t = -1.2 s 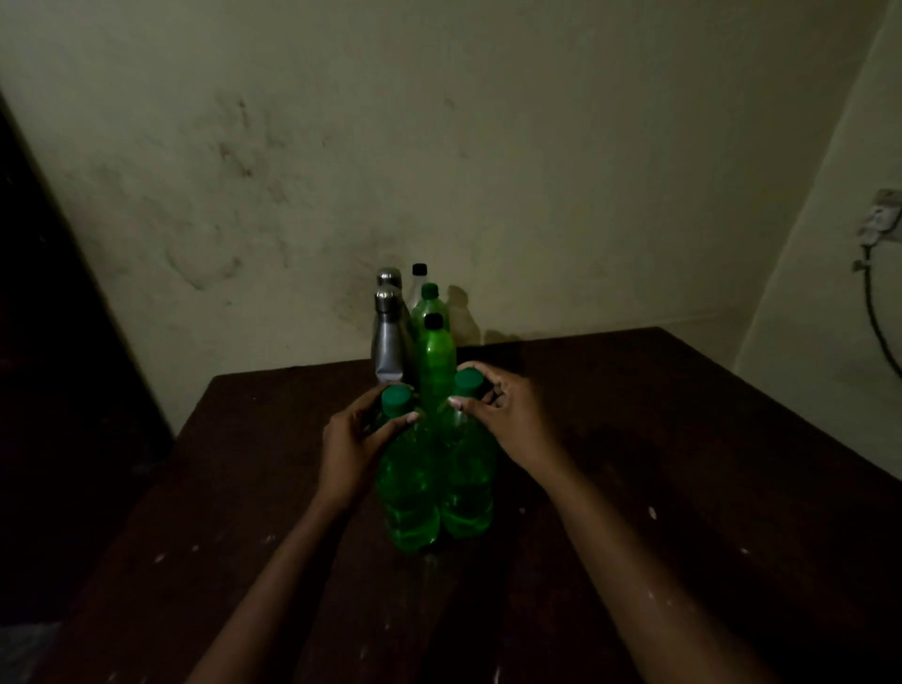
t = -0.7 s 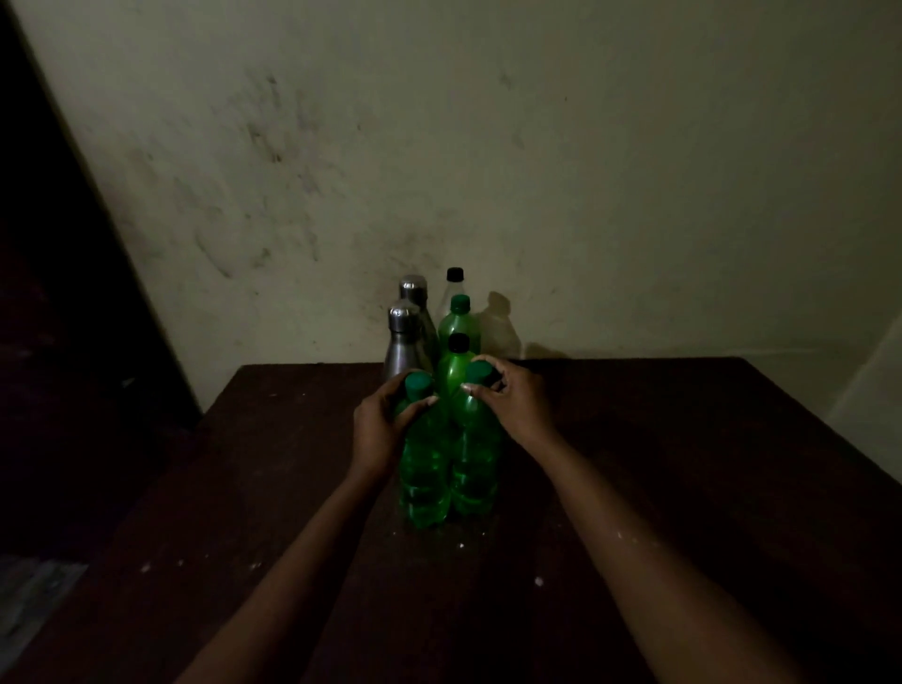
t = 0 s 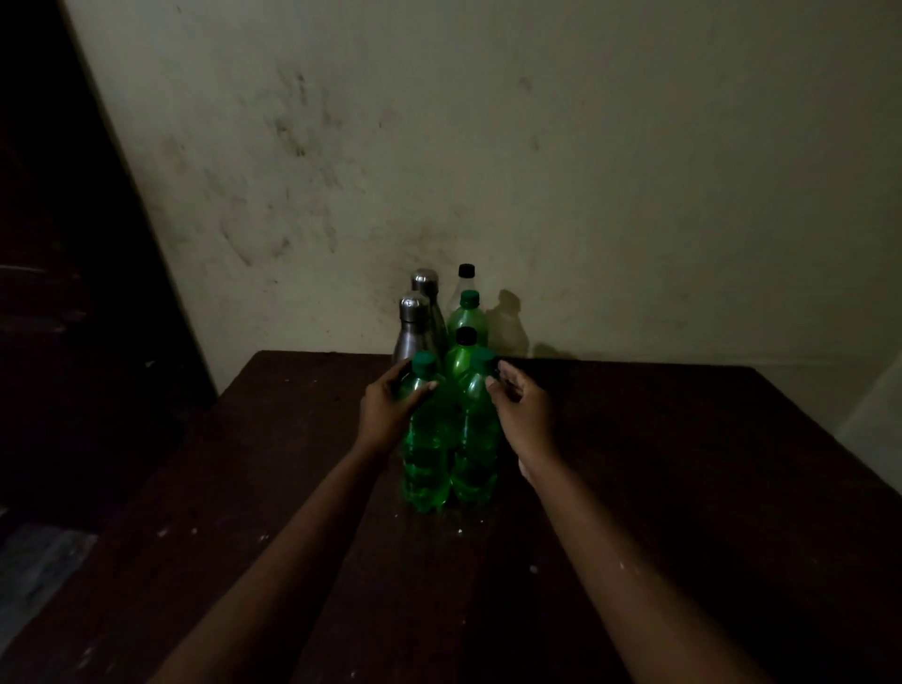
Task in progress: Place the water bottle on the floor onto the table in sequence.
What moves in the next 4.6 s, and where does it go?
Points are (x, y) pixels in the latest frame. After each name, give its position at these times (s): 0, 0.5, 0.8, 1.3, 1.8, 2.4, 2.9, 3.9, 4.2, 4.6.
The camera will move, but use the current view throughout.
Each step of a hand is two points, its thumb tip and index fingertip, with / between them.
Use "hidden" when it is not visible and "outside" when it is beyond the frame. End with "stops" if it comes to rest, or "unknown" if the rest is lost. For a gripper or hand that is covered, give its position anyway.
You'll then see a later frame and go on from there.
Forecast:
left hand: (436, 389)/(417, 361) (314, 503)/(332, 479) outside unknown
right hand: (489, 379)/(498, 361) (396, 549)/(417, 526) outside unknown

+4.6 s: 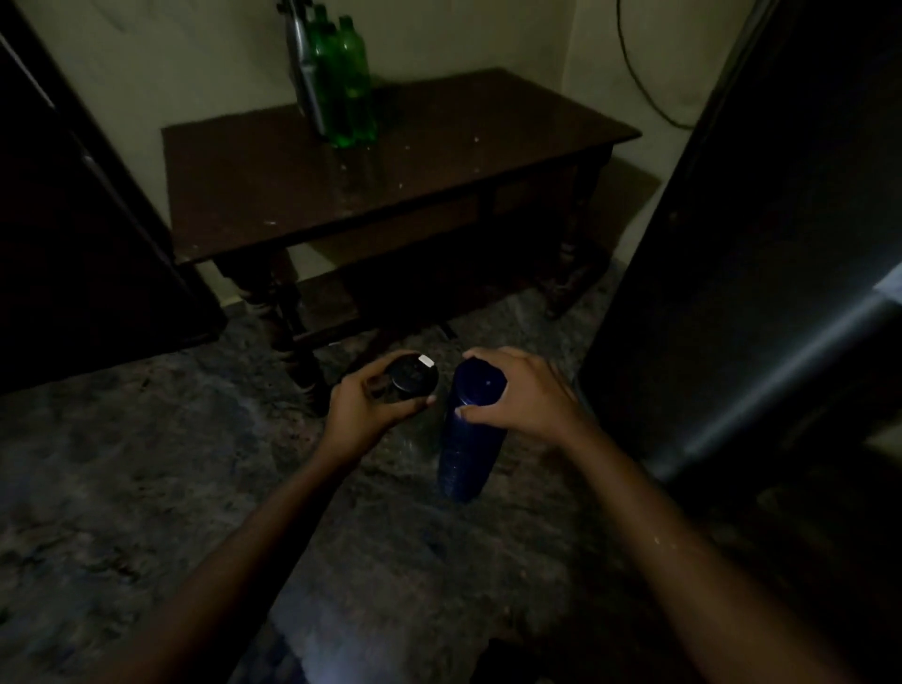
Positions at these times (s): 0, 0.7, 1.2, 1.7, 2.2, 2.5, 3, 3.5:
translucent bottle with black cap: (419, 416) (464, 142) (427, 55) (421, 31) (403, 36) (400, 33) (410, 31) (394, 32)
blue bottle with wide lid: (471, 432) (506, 143) (460, 46) (450, 13) (394, 21) (375, 27) outside outside
left hand: (435, 407)/(421, 357) (471, 111)/(455, 89) (430, 33)/(415, 14) (417, 13)/(398, 2) (398, 19)/(375, 15) (396, 13)/(369, 15) (407, 7)/outside (389, 22)/(376, 28)
right hand: (457, 416)/(467, 352) (487, 113)/(484, 81) (447, 31)/(441, 8) (430, 4)/outside (370, 12)/outside (350, 15)/(338, 1) (406, 37)/(391, 20) (385, 27)/(384, 8)

